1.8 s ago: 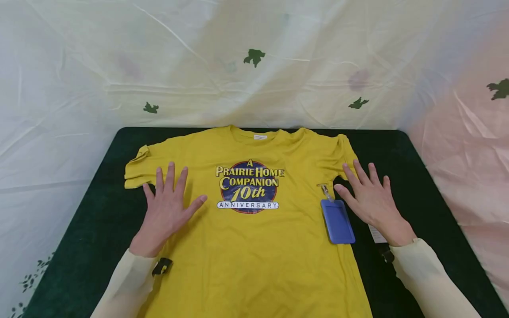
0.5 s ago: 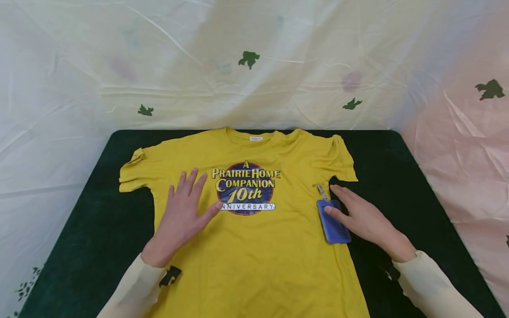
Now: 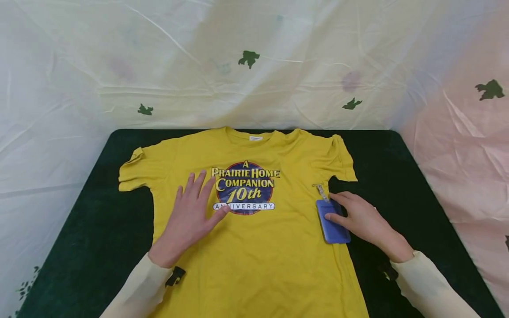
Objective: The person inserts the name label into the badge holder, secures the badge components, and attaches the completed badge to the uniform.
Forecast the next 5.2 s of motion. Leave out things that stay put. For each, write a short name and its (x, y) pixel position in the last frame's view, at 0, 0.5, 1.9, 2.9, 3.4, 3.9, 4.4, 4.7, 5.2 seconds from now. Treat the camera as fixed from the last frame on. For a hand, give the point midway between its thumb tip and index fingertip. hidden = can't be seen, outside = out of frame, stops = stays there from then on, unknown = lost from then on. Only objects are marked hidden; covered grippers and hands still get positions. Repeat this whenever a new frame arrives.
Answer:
blue badge holder frame with clear window: (333, 222) (332, 226) (289, 200) (272, 194) (266, 194) (259, 195) (257, 201) (256, 201) (255, 197)
solid blue badge holder back plate: (333, 224) (332, 227) (288, 201) (271, 196) (265, 195) (258, 196) (256, 201) (255, 201) (255, 197)
metal badge clip with clear strap: (321, 191) (324, 196) (297, 166) (288, 163) (288, 169) (286, 176) (286, 190) stops
right hand: (328, 205) (331, 200) (302, 174) (292, 176) (291, 178) (297, 177) (290, 187) stops

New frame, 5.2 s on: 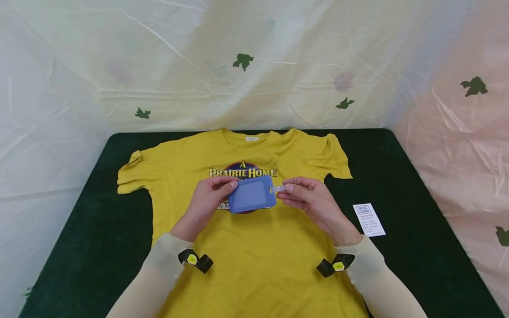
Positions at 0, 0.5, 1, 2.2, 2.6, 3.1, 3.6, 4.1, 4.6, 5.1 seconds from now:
blue badge holder frame with clear window: (252, 194) (255, 189) (254, 186) (263, 186) (262, 186) (262, 186) (261, 187) (262, 191) (261, 193) (260, 197)
metal badge clip with clear strap: (280, 189) (278, 185) (274, 184) (268, 192) stops
left hand: (239, 182) (237, 182) (250, 185) (261, 192) (263, 194) (263, 195) (260, 194) (256, 196) stops
right hand: (286, 186) (283, 182) (281, 181) (270, 192) (270, 194) (269, 194) (266, 195) (267, 194) (271, 189) (274, 188)

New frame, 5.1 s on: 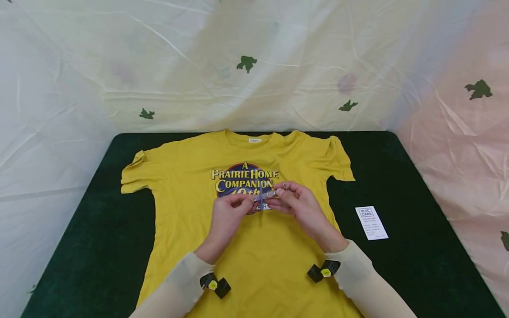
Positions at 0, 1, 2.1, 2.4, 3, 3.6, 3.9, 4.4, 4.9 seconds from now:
blue badge holder frame with clear window: (262, 198) (263, 200) (262, 206) (261, 209) (257, 212) (253, 212) stops
solid blue badge holder back plate: hidden hidden (261, 209) (260, 211) (257, 214) (252, 214) stops
metal badge clip with clear strap: (269, 194) (273, 195) (278, 193) (277, 194) (277, 195) (282, 195) (290, 200) (296, 203) (296, 205)
right hand: (276, 189) (276, 191) (281, 188) (280, 189) (280, 188) (286, 190) (290, 193) (294, 198) (294, 199)

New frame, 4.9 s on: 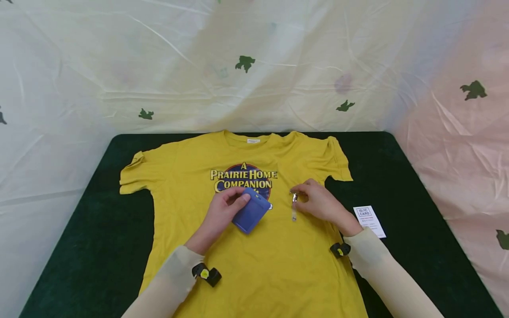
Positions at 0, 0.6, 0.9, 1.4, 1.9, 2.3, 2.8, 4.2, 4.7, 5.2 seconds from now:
blue badge holder frame with clear window: (251, 211) (250, 208) (252, 202) (250, 192) (257, 194) (250, 194) (253, 194) (256, 197) stops
solid blue badge holder back plate: (250, 212) (250, 209) (251, 202) (254, 198) (258, 193) (252, 192) (254, 192) (260, 196) (262, 196) (264, 197)
metal badge clip with clear strap: (294, 204) (290, 215) stops
left hand: (250, 195) (249, 193) (250, 191) (253, 193) (258, 198) (265, 205) (270, 213) (242, 194) stops
right hand: (292, 199) (295, 190) (292, 191) (281, 193) (274, 189) (272, 189) (272, 189) (274, 192) stops

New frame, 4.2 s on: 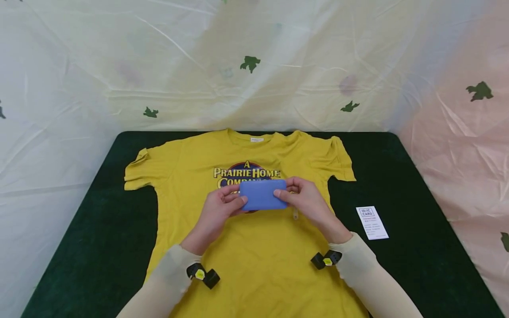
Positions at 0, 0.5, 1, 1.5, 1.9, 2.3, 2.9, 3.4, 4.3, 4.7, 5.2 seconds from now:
blue badge holder frame with clear window: (260, 195) (259, 195) (258, 196) (250, 194) (250, 193) (247, 193) (239, 188) (241, 188) stops
solid blue badge holder back plate: (263, 194) (265, 194) (268, 195) (278, 193) (281, 192) (285, 192) (289, 195) (293, 209) (300, 231) stops
left hand: (246, 192) (246, 191) (245, 192) (237, 189) (235, 188) (232, 189) (223, 186) (224, 186) stops
right hand: (278, 191) (278, 190) (280, 191) (291, 188) (294, 187) (298, 187) (303, 190) (305, 204) (312, 222) stops

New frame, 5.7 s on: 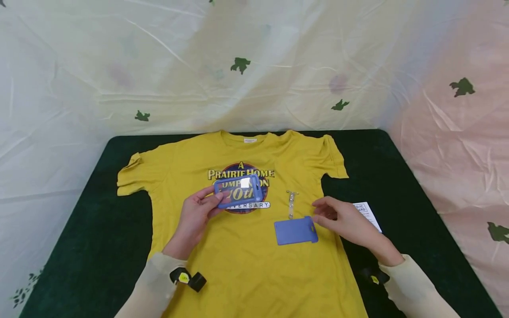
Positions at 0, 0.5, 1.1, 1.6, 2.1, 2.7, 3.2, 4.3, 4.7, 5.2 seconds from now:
blue badge holder frame with clear window: (238, 192) (238, 192) (238, 192) (238, 192) (238, 192) (240, 193) (243, 193) (249, 190) (251, 189) (253, 190)
white printed name label: (367, 214) (367, 214) (367, 214) (365, 218) (364, 217) (361, 214) (356, 207) (321, 199) (304, 198) (291, 190)
left hand: (222, 190) (221, 189) (222, 190) (222, 190) (223, 190) (224, 191) (226, 191) (230, 188) (232, 188) (235, 190)
right hand: (314, 213) (348, 199) (360, 202) (359, 206) (362, 204) (365, 202) (365, 198) (332, 191) (318, 190) (307, 183)

